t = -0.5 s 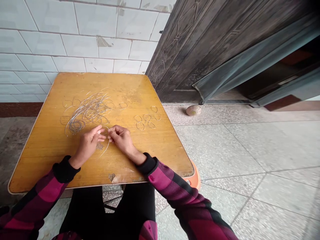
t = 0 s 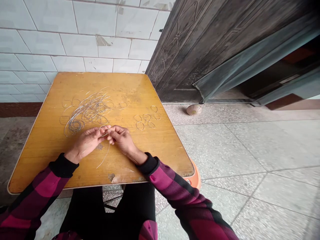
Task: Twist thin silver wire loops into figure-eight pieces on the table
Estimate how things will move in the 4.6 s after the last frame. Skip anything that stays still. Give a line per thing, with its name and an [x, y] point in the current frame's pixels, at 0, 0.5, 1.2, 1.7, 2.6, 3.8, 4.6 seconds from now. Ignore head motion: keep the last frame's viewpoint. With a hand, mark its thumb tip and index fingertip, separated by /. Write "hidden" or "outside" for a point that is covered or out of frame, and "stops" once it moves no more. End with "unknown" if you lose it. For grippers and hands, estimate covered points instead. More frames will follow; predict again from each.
thin silver wire loop: [106, 135] [107, 134] [104, 132] [103, 132] [96, 148] [106, 137] [106, 139]
left hand: [101, 131]/[105, 133] [101, 132]/[102, 127] [102, 133]/[104, 134] [102, 132]/[104, 133] [97, 130]/[98, 129] [102, 136]/[102, 138] [103, 136]/[103, 139]
right hand: [107, 130]/[109, 135] [107, 131]/[108, 136] [103, 132]/[101, 133] [104, 134]/[98, 129] [99, 148]/[90, 148] [112, 135]/[105, 128] [115, 137]/[106, 132]

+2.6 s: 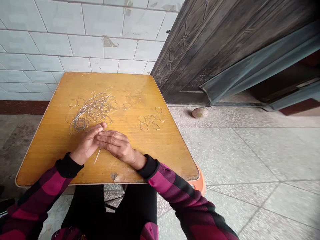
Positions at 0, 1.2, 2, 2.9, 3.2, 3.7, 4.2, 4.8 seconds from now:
thin silver wire loop: [99, 146] [110, 136] [110, 138] [109, 138] [108, 136] [106, 137] [109, 137] [109, 136]
left hand: [102, 129]/[102, 128] [106, 135]/[106, 137] [107, 135]/[107, 138] [108, 137]/[108, 141] [105, 134]/[105, 137] [104, 134]/[104, 136] [107, 136]/[109, 140] [106, 135]/[108, 139]
right hand: [103, 147]/[94, 146] [116, 134]/[109, 127] [119, 136]/[110, 131] [117, 138]/[109, 133] [113, 138]/[109, 132] [112, 140]/[107, 138] [114, 137]/[111, 137] [114, 135]/[110, 134]

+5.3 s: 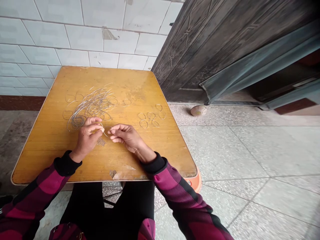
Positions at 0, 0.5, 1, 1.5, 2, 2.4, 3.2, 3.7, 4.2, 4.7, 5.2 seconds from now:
thin silver wire loop: [106, 132] [106, 134] [106, 132] [112, 128] [112, 134] [114, 135] [106, 130] [139, 136] [144, 140] [140, 139] [151, 137]
left hand: [103, 128]/[104, 131] [104, 130]/[104, 132] [104, 128]/[104, 130] [102, 128]/[101, 122] [105, 131]/[107, 132] [110, 138]/[108, 143] [102, 125]/[103, 125] [104, 126]/[104, 124] stops
right hand: [110, 130]/[111, 131] [112, 130]/[110, 134] [112, 129]/[111, 133] [117, 126]/[117, 130] [115, 131]/[116, 137] [115, 130]/[117, 135] [104, 134]/[105, 137] [143, 140]/[144, 144] [154, 149]/[156, 155] [145, 152]/[144, 151] [152, 148]/[154, 151]

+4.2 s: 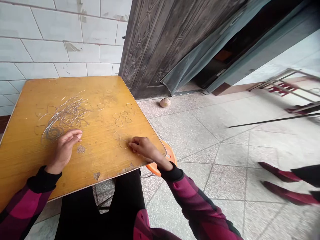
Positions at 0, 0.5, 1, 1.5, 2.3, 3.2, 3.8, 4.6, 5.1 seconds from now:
thin silver wire loop: [122, 139] [118, 138] [127, 134] [126, 136] [126, 140] stops
thin silver wire loop: [100, 106] [100, 106] [100, 106] [100, 106] [97, 113] [98, 112] [97, 110] [84, 129] [84, 130]
left hand: [81, 135]/[82, 132] [81, 135]/[81, 132] [80, 135]/[81, 132] [62, 128]/[63, 125] [78, 136]/[81, 132] [77, 136]/[80, 131] [77, 136]/[80, 132] [82, 137]/[85, 133] [85, 141]/[89, 141]
right hand: [130, 144]/[133, 149] [124, 148]/[123, 148] [129, 143]/[132, 146] [107, 137]/[107, 138] [102, 112]/[103, 114] [106, 114]/[105, 114] [106, 113]/[105, 113] [88, 133]/[90, 129] [87, 136]/[89, 134]

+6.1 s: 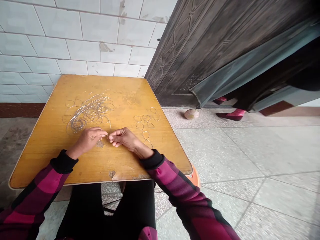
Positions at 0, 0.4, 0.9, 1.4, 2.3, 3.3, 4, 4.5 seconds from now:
thin silver wire loop: [110, 126] [111, 131] [111, 131] [109, 132] [110, 133] [107, 130] stops
right hand: [108, 137]/[109, 139] [109, 141]/[108, 141] [110, 136]/[110, 137] [108, 138]/[107, 138] [107, 138]/[106, 139] [107, 132]/[106, 133] stops

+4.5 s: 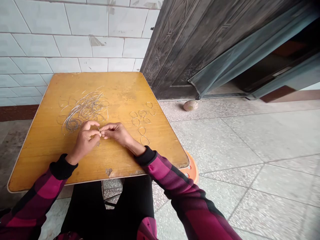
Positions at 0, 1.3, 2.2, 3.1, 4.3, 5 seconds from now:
thin silver wire loop: [100, 131] [96, 123] [100, 124] [98, 119] [100, 121] [99, 122]
left hand: [99, 133]/[101, 137] [91, 129]/[93, 133] [92, 127]/[95, 130] [91, 122]/[93, 124] [100, 122]/[99, 122] [97, 121]/[96, 123]
right hand: [100, 133]/[100, 132] [130, 108]/[132, 110] [109, 123]/[108, 125] [103, 122]/[106, 124] [108, 122]/[110, 123] [102, 128]/[101, 129]

